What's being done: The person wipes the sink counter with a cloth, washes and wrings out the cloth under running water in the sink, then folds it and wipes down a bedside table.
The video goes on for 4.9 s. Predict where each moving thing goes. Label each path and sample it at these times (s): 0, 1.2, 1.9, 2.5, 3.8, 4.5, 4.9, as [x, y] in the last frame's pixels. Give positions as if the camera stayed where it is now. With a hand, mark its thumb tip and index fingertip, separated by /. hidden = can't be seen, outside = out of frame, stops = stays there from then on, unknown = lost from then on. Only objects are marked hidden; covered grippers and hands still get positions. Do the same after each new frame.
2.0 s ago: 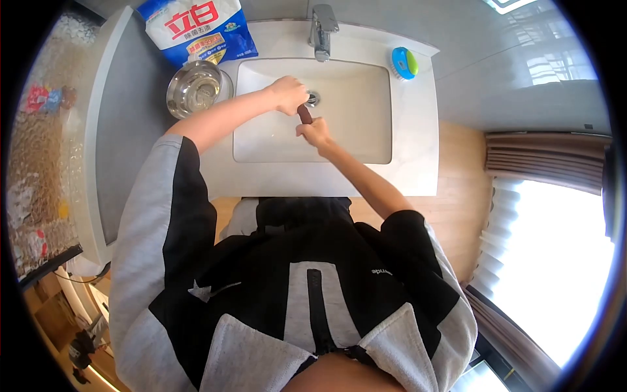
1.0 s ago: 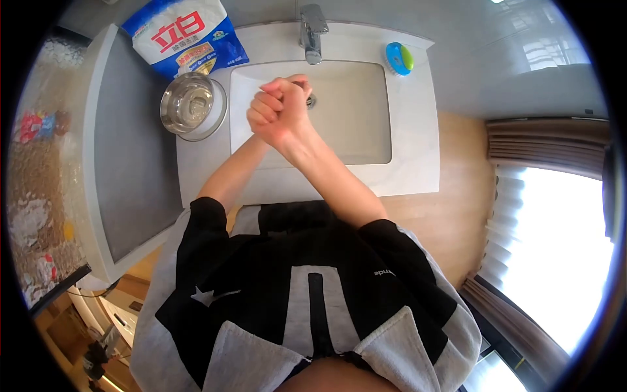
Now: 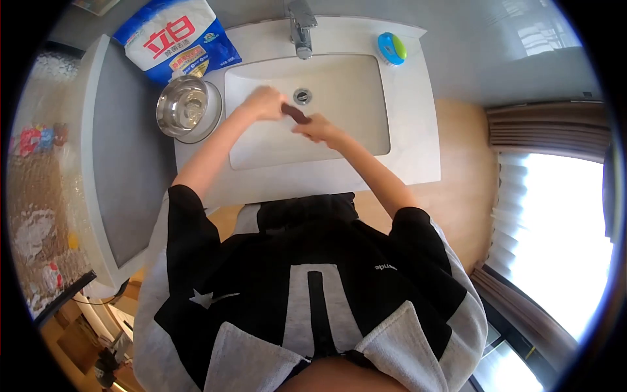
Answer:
brown cloth: [295, 114] [293, 119] [297, 125] [324, 128] [306, 29] outside [297, 139]
left hand: [283, 114]/[278, 109] [303, 126]/[302, 126] [298, 130]/[305, 112] [301, 136]/[289, 102] [224, 17]/outside [230, 20]/[233, 0] [254, 107]/[256, 98]
right hand: [294, 131]/[302, 133] [313, 123]/[314, 126] [313, 139]/[312, 137] [329, 86]/[331, 87] outside [447, 37]/[433, 42] [383, 84]/[383, 90]

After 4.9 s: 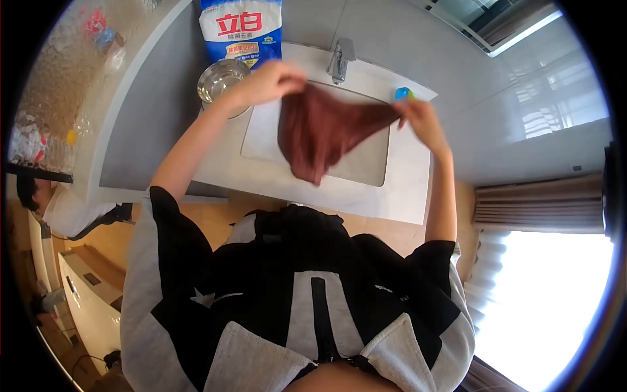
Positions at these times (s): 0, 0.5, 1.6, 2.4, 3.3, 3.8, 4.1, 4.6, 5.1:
brown cloth: [321, 127] [314, 134] [143, 246] [91, 312] [42, 261] [35, 235] [29, 221] [23, 197] [20, 180]
left hand: [300, 90]/[303, 85] [279, 97]/[288, 92] [109, 269]/[114, 265] [90, 325]/[94, 323] [44, 263]/[41, 257] [34, 236]/[35, 236] [29, 221]/[29, 222] [23, 197]/[23, 197] [20, 181]/[20, 181]
right hand: [397, 104]/[395, 112] [389, 109]/[384, 108] [165, 158]/[174, 174] [74, 287]/[72, 279] [40, 262]/[40, 257] unknown

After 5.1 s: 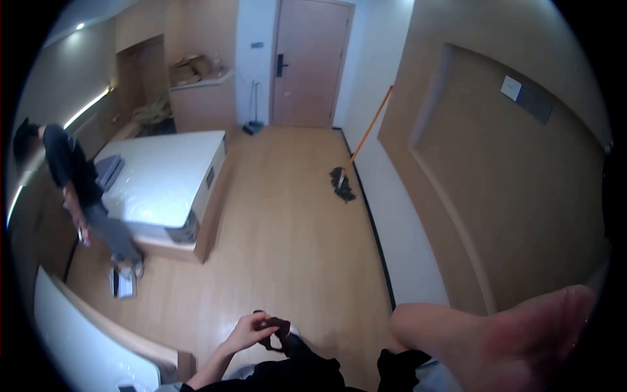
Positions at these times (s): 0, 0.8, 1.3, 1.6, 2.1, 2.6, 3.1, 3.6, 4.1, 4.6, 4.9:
brown cloth: [278, 330] [259, 160] [259, 111] [258, 98] [243, 91] [230, 86] [209, 83] [178, 86] [158, 91] [142, 92] [134, 96]
left hand: [275, 327]/[274, 325] [260, 156]/[258, 158] [260, 110]/[259, 111] [261, 96]/[260, 97] [241, 88]/[241, 89] [224, 85]/[221, 87] [205, 84]/[203, 87] [175, 86]/[174, 88] [153, 91]/[153, 94] [137, 93]/[137, 95] [129, 96]/[128, 98]
right hand: [551, 363]/[556, 357] [335, 57]/[332, 60] [268, 113]/[269, 109] [260, 100]/[260, 94] [244, 94]/[243, 92] [236, 86]/[237, 85] [211, 81]/[212, 81] [180, 85]/[181, 85] [160, 89]/[161, 89] [147, 91]/[147, 91] [138, 95]/[139, 95]

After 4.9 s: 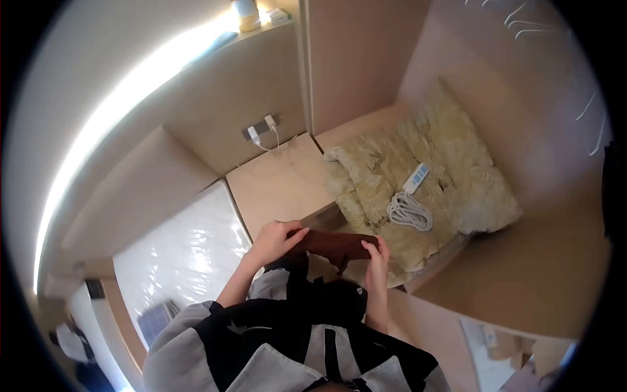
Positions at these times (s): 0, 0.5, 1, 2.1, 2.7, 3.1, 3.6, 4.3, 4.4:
brown cloth: [335, 245] [286, 231] [240, 234] [254, 193] [263, 205] [259, 206] [272, 205] [268, 199] [265, 194]
left hand: [305, 232]/[299, 235] [268, 215]/[262, 215] [224, 211]/[223, 212] [244, 167]/[245, 166] [235, 199]/[239, 201] [236, 200]/[238, 201] [283, 177]/[291, 171] [266, 171]/[266, 165] [259, 166]/[260, 161]
right hand: [365, 243]/[367, 240] [310, 249]/[315, 249] [257, 249]/[262, 249] [282, 208]/[289, 207] [256, 238]/[254, 233] [255, 233]/[255, 230] [303, 212]/[313, 214] [303, 209]/[310, 204] [302, 203]/[310, 199]

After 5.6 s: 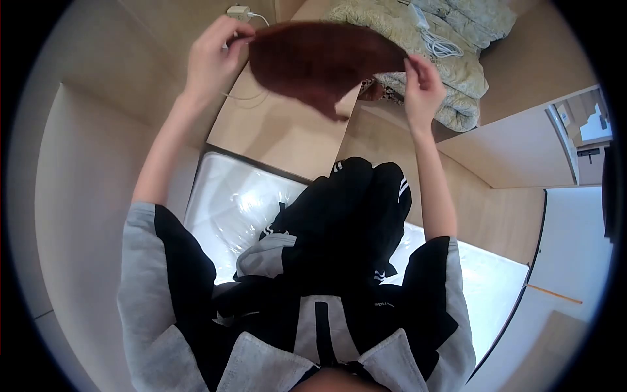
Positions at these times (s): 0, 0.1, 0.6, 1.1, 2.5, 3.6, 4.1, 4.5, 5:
brown cloth: [315, 62] [310, 87] [315, 114] [330, 30] [293, 136] [303, 114] stops
left hand: [242, 37]/[247, 31] [242, 112]/[248, 112] [256, 67]/[252, 62] [266, 12]/[260, 6] [245, 172]/[245, 170] [262, 91]/[262, 89] [256, 93]/[261, 87] [321, 149]/[323, 139] [335, 141]/[330, 132]
right hand: [399, 68]/[396, 62] [367, 115]/[360, 111] [382, 76]/[380, 67] [393, 36]/[394, 29] [323, 184]/[325, 180] [345, 100]/[348, 100] [349, 96]/[352, 90] [341, 130]/[345, 125] [345, 134]/[342, 128]

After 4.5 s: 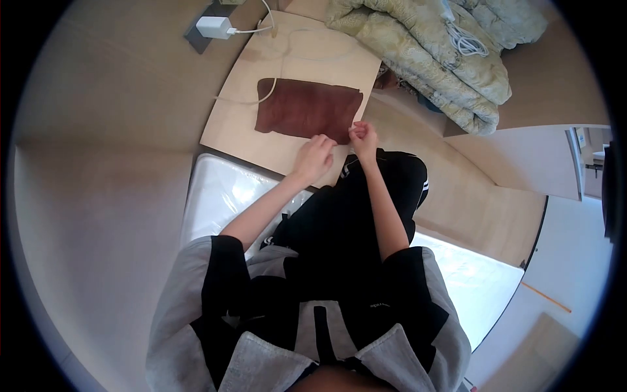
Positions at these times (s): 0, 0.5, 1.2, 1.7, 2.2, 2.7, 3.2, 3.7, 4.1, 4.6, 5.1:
brown cloth: [308, 110] [309, 109] [297, 129] [290, 150] [289, 160] [290, 144] [290, 137] [286, 130] [291, 135] [327, 83] [332, 108]
left hand: [329, 155]/[331, 144] [343, 144]/[338, 135] [281, 166]/[281, 163] [257, 182]/[257, 181] [253, 194]/[254, 189] [251, 131]/[252, 134] [246, 120]/[246, 117] [287, 139]/[278, 118] [290, 145]/[282, 124] [324, 90]/[322, 71] [327, 115]/[327, 96]
right hand: [351, 130]/[355, 125] [355, 136]/[352, 129] [339, 154]/[330, 147] [328, 173]/[318, 166] [329, 180]/[323, 174] [313, 125]/[314, 124] [312, 102]/[316, 99] [292, 134]/[291, 113] [295, 142]/[298, 121] [330, 91]/[337, 73] [331, 114]/[343, 97]

